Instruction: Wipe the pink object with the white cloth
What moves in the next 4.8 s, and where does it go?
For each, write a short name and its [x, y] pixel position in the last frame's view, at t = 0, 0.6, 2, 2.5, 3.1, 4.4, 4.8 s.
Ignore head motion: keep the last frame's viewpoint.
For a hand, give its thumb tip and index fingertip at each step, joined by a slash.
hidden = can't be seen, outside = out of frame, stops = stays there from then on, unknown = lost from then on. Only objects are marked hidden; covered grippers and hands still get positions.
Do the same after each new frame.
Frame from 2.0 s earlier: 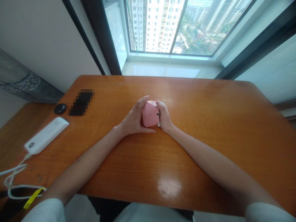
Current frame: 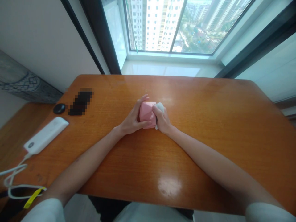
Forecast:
white cloth: [160, 109] [159, 109] [159, 108] [158, 108] [159, 109] [160, 108] [158, 122]
left hand: [152, 128]/[148, 97] [148, 115]/[149, 100] [151, 121]/[147, 97] [152, 120]/[148, 99] [153, 118]/[149, 101] [153, 128]/[150, 102] [155, 132]/[152, 102]
right hand: [152, 103]/[153, 115] [151, 105]/[153, 117] [153, 100]/[153, 113] [152, 102]/[152, 115] [152, 103]/[152, 116] [153, 102]/[153, 115] [156, 97]/[155, 111]

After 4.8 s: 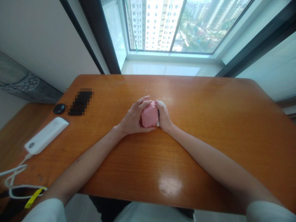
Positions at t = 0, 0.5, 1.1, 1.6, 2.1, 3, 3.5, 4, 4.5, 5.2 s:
white cloth: [158, 122] [157, 119] [158, 119] [158, 109] [157, 119] stops
left hand: [155, 132]/[152, 102] [149, 121]/[147, 98] [154, 128]/[149, 99] [150, 119]/[148, 100] [153, 130]/[151, 101] [154, 127]/[149, 99] [154, 129]/[151, 100] [153, 129]/[151, 100] [153, 128]/[147, 95] [152, 124]/[147, 96]
right hand: [156, 97]/[155, 111] [153, 98]/[153, 114] [154, 96]/[154, 111] [152, 102]/[152, 115] [155, 96]/[154, 110] [155, 101]/[153, 113] [158, 96]/[154, 109] [158, 95]/[154, 110] [156, 96]/[152, 111] [156, 97]/[153, 111]

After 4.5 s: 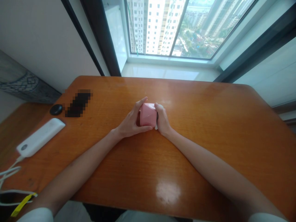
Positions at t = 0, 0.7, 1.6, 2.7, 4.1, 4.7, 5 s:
left hand: [152, 131]/[147, 99] [151, 128]/[146, 99] [150, 130]/[147, 99] [152, 130]/[151, 104] [151, 131]/[146, 99] [149, 120]/[147, 102] [153, 129]/[147, 100]

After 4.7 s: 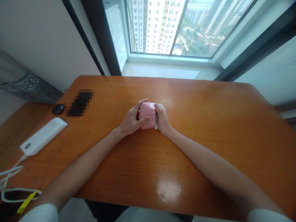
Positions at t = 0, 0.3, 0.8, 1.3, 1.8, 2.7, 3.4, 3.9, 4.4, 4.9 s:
white cloth: [157, 121] [158, 122] [159, 110] [157, 120] [158, 123] [159, 121] [157, 122] [158, 110] stops
left hand: [149, 119]/[148, 101] [154, 128]/[148, 99] [149, 118]/[148, 98] [151, 128]/[148, 100] [152, 131]/[150, 101] [152, 129]/[152, 103] [152, 133]/[149, 101] [148, 121]/[148, 101] [153, 128]/[149, 101] [152, 136]/[148, 101]

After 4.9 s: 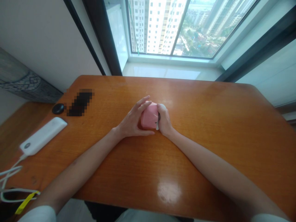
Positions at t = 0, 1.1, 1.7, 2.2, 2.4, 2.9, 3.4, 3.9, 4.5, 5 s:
white cloth: [160, 110] [158, 124] [158, 121] [160, 112] [162, 109] [160, 112] [160, 110] [161, 110] [158, 115] [162, 109]
left hand: [153, 136]/[149, 101] [153, 132]/[151, 101] [154, 126]/[148, 101] [146, 122]/[149, 98] [152, 138]/[149, 100] [149, 121]/[150, 103] [153, 131]/[149, 100] [153, 134]/[149, 99] [148, 121]/[152, 103] [154, 131]/[149, 104]
right hand: [157, 101]/[155, 114] [159, 99]/[156, 113] [155, 103]/[153, 116] [151, 110]/[153, 122] [157, 102]/[156, 115] [151, 110]/[153, 120] [156, 103]/[151, 114] [156, 104]/[156, 116] [147, 117]/[153, 126] [156, 104]/[153, 116]

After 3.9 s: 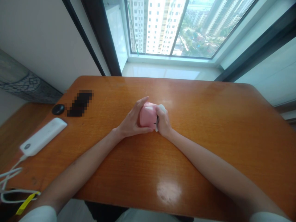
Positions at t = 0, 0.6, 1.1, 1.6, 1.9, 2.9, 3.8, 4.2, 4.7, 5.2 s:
pink faceted container: [148, 116] [145, 118] [149, 113] [145, 106] [141, 105] hidden [144, 112] [145, 112] [141, 114] [142, 114]
white cloth: [160, 110] [158, 116] [161, 109] [159, 110] [171, 99] [144, 110] [153, 105] [156, 104] [148, 111] [149, 109]
left hand: [152, 134]/[148, 99] [147, 121]/[151, 103] [154, 131]/[149, 104] [148, 117]/[144, 97] [144, 111]/[138, 94] unknown
right hand: [155, 104]/[155, 116] [147, 117]/[153, 126] [155, 104]/[153, 116] [165, 103]/[159, 114] [185, 100]/[174, 98] [139, 120]/[142, 99] [153, 111]/[148, 98] [154, 110]/[148, 97] [148, 116]/[144, 101] [149, 116]/[144, 103]

